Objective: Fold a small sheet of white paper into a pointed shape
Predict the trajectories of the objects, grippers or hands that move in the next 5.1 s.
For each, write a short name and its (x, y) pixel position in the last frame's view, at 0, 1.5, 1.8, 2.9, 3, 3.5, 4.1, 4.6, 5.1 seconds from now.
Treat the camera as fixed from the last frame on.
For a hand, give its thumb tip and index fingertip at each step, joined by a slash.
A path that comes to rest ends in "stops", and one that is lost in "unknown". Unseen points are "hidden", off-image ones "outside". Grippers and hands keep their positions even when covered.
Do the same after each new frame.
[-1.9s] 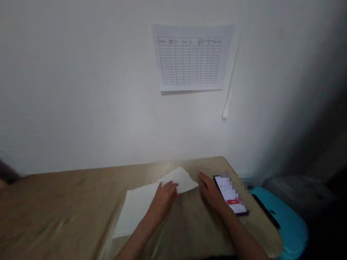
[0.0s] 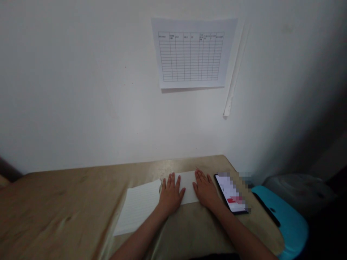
left hand: (184, 189)/(180, 177) (178, 186)/(179, 184) (179, 190)/(183, 181) (180, 194)/(183, 186) stops
right hand: (194, 183)/(194, 172) (199, 184)/(195, 177) (199, 184)/(194, 177) (199, 181)/(198, 179) (199, 181)/(198, 178) (200, 180)/(200, 176) (198, 181)/(198, 178) (195, 183)/(194, 182) (194, 184)/(193, 181)

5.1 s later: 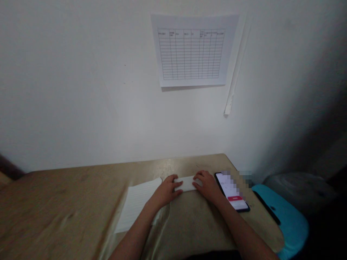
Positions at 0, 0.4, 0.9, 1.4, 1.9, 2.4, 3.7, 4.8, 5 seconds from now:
left hand: (181, 192)/(182, 184) (182, 192)/(183, 183) (181, 190)/(183, 183) (181, 189)/(183, 183) (184, 190)/(183, 183) (185, 192)/(182, 182) (175, 193)/(180, 183) (189, 185)/(181, 177) (187, 186)/(181, 178)
right hand: (195, 183)/(194, 180) (195, 183)/(194, 179) (194, 182)/(193, 179) (194, 184)/(193, 179) (192, 187)/(193, 179) (192, 190)/(193, 179) (208, 184)/(198, 178) (193, 185)/(197, 176) (195, 184)/(197, 176)

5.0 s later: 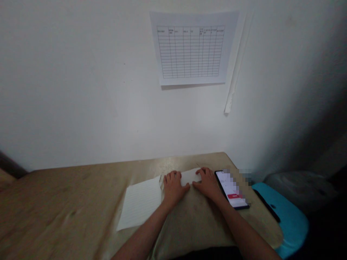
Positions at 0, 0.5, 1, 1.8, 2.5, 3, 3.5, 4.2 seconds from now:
left hand: (187, 184)/(181, 176) (184, 186)/(182, 178) (177, 189)/(183, 179) (188, 185)/(183, 179) (187, 185)/(184, 177) (180, 187)/(183, 177) (174, 189)/(180, 180) (178, 187)/(177, 175)
right hand: (195, 183)/(197, 174) (201, 181)/(196, 174) (207, 180)/(197, 175) (194, 182)/(197, 176) (198, 181)/(197, 175) (205, 179)/(199, 174) (208, 179)/(199, 174) (199, 181)/(199, 172)

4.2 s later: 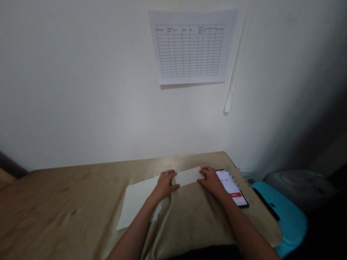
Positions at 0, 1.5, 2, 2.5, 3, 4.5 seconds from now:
left hand: (177, 186)/(177, 174) (181, 186)/(180, 173) (181, 186)/(182, 177) (183, 188)/(184, 178) (181, 181)/(183, 174) (182, 192)/(182, 179)
right hand: (199, 180)/(199, 172) (199, 178)/(199, 171) (200, 178)/(200, 167) (197, 175)/(194, 175) (197, 180)/(192, 174) (198, 181)/(192, 177)

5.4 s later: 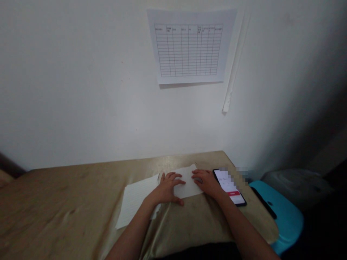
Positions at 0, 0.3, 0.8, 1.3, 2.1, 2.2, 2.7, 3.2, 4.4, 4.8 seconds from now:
left hand: (183, 206)/(185, 185) (181, 197)/(182, 191) (178, 179)/(178, 180) (178, 181)/(180, 168) (179, 185)/(182, 179) (179, 185)/(183, 179) (179, 183)/(182, 177) (179, 182)/(182, 176) (179, 180)/(182, 173) (182, 180)/(182, 173)
right hand: (196, 181)/(191, 178) (196, 181)/(192, 178) (195, 180)/(193, 175) (197, 175)/(196, 175) (192, 182)/(191, 177) (192, 181)/(191, 177) (193, 180)/(191, 175) (194, 178)/(196, 174) (194, 178)/(196, 173) (192, 180)/(190, 175)

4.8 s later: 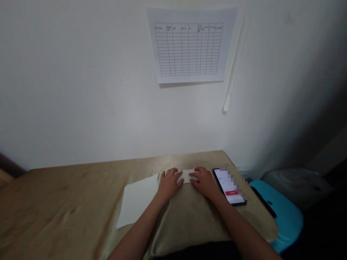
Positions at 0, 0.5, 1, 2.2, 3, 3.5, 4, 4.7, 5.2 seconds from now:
left hand: (183, 180)/(183, 173) (186, 181)/(182, 172) (181, 183)/(180, 174) (172, 185)/(176, 176) (186, 182)/(177, 174) (183, 182)/(177, 173) (179, 183)/(177, 176) (171, 185)/(176, 176) (178, 184)/(176, 176)
right hand: (192, 180)/(190, 175) (189, 181)/(189, 173) (193, 182)/(189, 176) (206, 181)/(193, 176) (189, 182)/(192, 171) (190, 182)/(191, 170) (197, 182)/(193, 170) (206, 181)/(193, 171) (196, 179)/(193, 175)

